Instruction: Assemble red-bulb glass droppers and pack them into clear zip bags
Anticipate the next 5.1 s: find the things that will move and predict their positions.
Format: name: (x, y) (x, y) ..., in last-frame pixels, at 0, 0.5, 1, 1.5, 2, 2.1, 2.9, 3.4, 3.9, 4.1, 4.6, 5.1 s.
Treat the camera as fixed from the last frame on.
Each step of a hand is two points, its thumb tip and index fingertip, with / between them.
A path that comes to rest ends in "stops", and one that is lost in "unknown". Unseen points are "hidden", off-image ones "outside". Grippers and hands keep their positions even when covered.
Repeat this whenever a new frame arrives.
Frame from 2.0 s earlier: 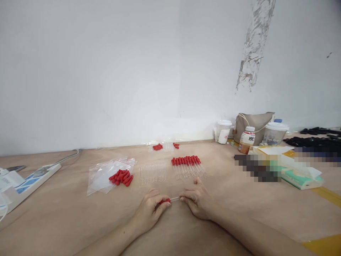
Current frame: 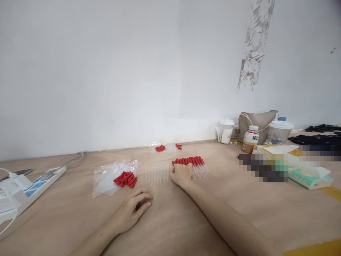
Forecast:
red rubber bulb: hidden hidden (149, 178) (165, 193) (169, 201) (169, 201) (168, 203) (168, 197) (179, 160) (176, 161) (177, 163) hidden
clear glass dropper tube: hidden hidden (183, 164) (178, 191) (177, 198) (177, 199) (177, 202) (175, 198) (182, 168) hidden hidden hidden
left hand: (149, 201)/(153, 199) (135, 177)/(133, 179) (148, 177)/(147, 180) (167, 195)/(168, 195) (170, 200)/(173, 204) (171, 202)/(174, 206) (171, 204)/(173, 207) (168, 199)/(172, 196) (165, 198)/(170, 195) (165, 199)/(171, 195) (165, 199)/(172, 196) (139, 176)/(134, 179)
right hand: (173, 169)/(175, 173) (170, 170)/(171, 171) (187, 168)/(185, 168) (186, 192)/(183, 194) (184, 196)/(179, 197) (185, 196)/(179, 197) (182, 199)/(185, 208) (182, 199)/(182, 204) (183, 167)/(186, 176) (177, 166)/(178, 172) (177, 168)/(181, 173) (170, 171)/(172, 171)

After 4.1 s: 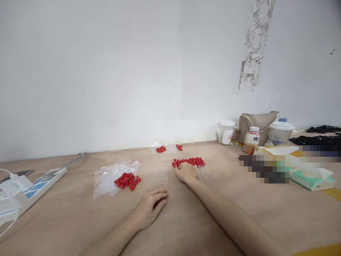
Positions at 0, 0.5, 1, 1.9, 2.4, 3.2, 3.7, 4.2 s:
red rubber bulb: hidden hidden hidden (165, 197) (166, 195) (167, 198) (166, 203) (167, 204)
clear glass dropper tube: hidden hidden hidden (182, 167) (182, 186) (177, 197) (178, 202) (176, 203)
left hand: (165, 201)/(171, 196) (166, 201)/(172, 197) (139, 178)/(135, 180) (160, 196)/(162, 198) (169, 195)/(170, 197) (171, 200)/(173, 203) (171, 203)/(173, 206) (170, 205)/(173, 207)
right hand: (177, 167)/(179, 173) (178, 170)/(181, 175) (170, 172)/(172, 172) (185, 171)/(184, 174) (189, 191)/(182, 187) (186, 198)/(178, 196) (186, 200)/(181, 204) (180, 201)/(182, 209)

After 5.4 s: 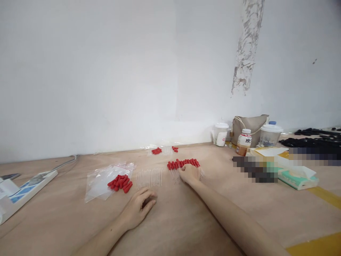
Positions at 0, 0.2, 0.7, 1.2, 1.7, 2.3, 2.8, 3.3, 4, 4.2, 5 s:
clear glass dropper tube: hidden hidden hidden hidden hidden hidden hidden hidden (183, 178) (177, 182) (170, 198)
left hand: (155, 199)/(157, 199) (155, 199)/(157, 203) (155, 199)/(157, 203) (155, 199)/(157, 202) (155, 199)/(157, 202) (155, 199)/(158, 202) (137, 185)/(133, 187) (130, 188)/(126, 189) (153, 199)/(157, 197) (157, 198)/(160, 200) (162, 200)/(165, 203)
right hand: (181, 169)/(182, 175) (180, 170)/(180, 177) (180, 170)/(182, 177) (180, 169)/(180, 175) (177, 171)/(179, 178) (179, 170)/(181, 176) (162, 175)/(166, 178) (162, 176)/(164, 177) (186, 181)/(180, 178) (183, 186)/(179, 187) (178, 199)/(173, 201)

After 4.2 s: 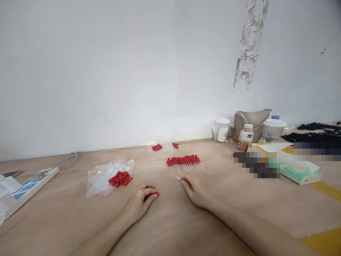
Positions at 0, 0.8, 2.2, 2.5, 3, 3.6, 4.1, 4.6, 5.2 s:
red rubber bulb: (155, 193) (160, 195) (160, 195) (173, 174) (171, 159) hidden hidden hidden hidden
clear glass dropper tube: (177, 178) (170, 194) (168, 196) (182, 182) (173, 167) hidden hidden hidden hidden
pile of red rubber bulbs: (120, 178) (120, 178) (120, 178) (120, 178) (120, 178) (120, 178) (126, 176) (142, 172) (138, 177)
stack of clear zip bags: (106, 178) (106, 178) (106, 178) (106, 178) (106, 178) (106, 178) (107, 177) (115, 176) (115, 177)
left hand: (157, 193)/(160, 196) (162, 196)/(165, 199) (161, 198)/(167, 196) (158, 195)/(160, 188) (160, 197)/(157, 201) (138, 178)/(136, 180) (135, 175)/(133, 170) (149, 171)/(147, 167) (140, 163)/(140, 164)
right hand: (184, 182)/(179, 183) (178, 195)/(173, 197) (175, 198)/(176, 205) (187, 185)/(188, 191) (174, 167)/(175, 173) (171, 169)/(173, 174) (160, 171)/(163, 172) (169, 171)/(169, 170) (174, 168)/(174, 171)

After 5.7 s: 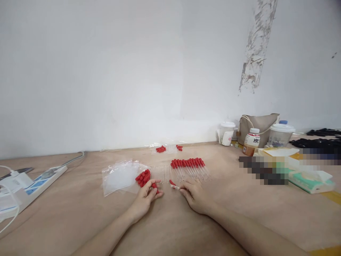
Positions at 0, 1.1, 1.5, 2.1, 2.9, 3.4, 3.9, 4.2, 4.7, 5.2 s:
red rubber bulb: (155, 186) (163, 195) (161, 199) (162, 197) (182, 162) hidden hidden hidden hidden hidden
clear glass dropper tube: (176, 187) (171, 194) (171, 197) (170, 196) (185, 169) hidden hidden hidden hidden hidden
red rubber bulb: (172, 183) (172, 183) (172, 183) (172, 183) (172, 183) (172, 183) (174, 184) (173, 186) (162, 193) (161, 193)
clear glass dropper tube: hidden hidden hidden hidden hidden hidden hidden (183, 161) (177, 183) (173, 192)
left hand: (159, 187)/(160, 182) (166, 196)/(168, 201) (167, 199)/(168, 202) (166, 198)/(169, 197) (157, 192)/(156, 191) (164, 195)/(162, 198) (177, 187)/(177, 184) (179, 187)/(176, 188) (165, 195)/(167, 191) (165, 195)/(166, 195)
right hand: (183, 190)/(181, 193) (179, 194)/(172, 195) (179, 194)/(174, 198) (176, 194)/(175, 202) (185, 167)/(186, 175) (175, 172)/(177, 176) (172, 172)/(174, 172) (185, 165)/(184, 168) (186, 184)/(183, 187) (181, 192)/(181, 196)

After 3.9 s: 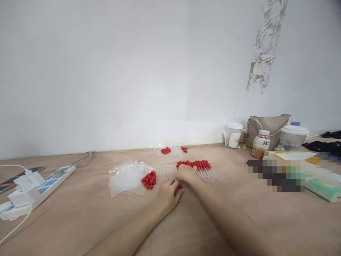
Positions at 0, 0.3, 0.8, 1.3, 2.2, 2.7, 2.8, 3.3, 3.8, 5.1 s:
red rubber bulb: (181, 186) (179, 188) (169, 195) (168, 195) (172, 203) (170, 202) (170, 201) (195, 158) (192, 165) hidden
clear glass dropper tube: hidden (189, 163) (184, 185) (180, 194) (181, 200) (178, 201) (177, 200) (199, 166) (194, 172) hidden
left hand: (183, 189)/(183, 186) (185, 189)/(183, 190) (172, 197)/(174, 193) (171, 197)/(173, 198) (174, 204)/(176, 207) (173, 203)/(175, 205) (171, 202)/(174, 201) (168, 202)/(162, 209) (168, 203)/(163, 208) (165, 204)/(167, 200)
right hand: (178, 174)/(180, 174) (191, 167)/(190, 170) (193, 186)/(189, 189) (188, 195)/(188, 199) (187, 199)/(190, 204) (183, 199)/(187, 208) (183, 199)/(184, 205) (200, 170)/(201, 175) (192, 170)/(194, 174) (193, 184)/(187, 182)

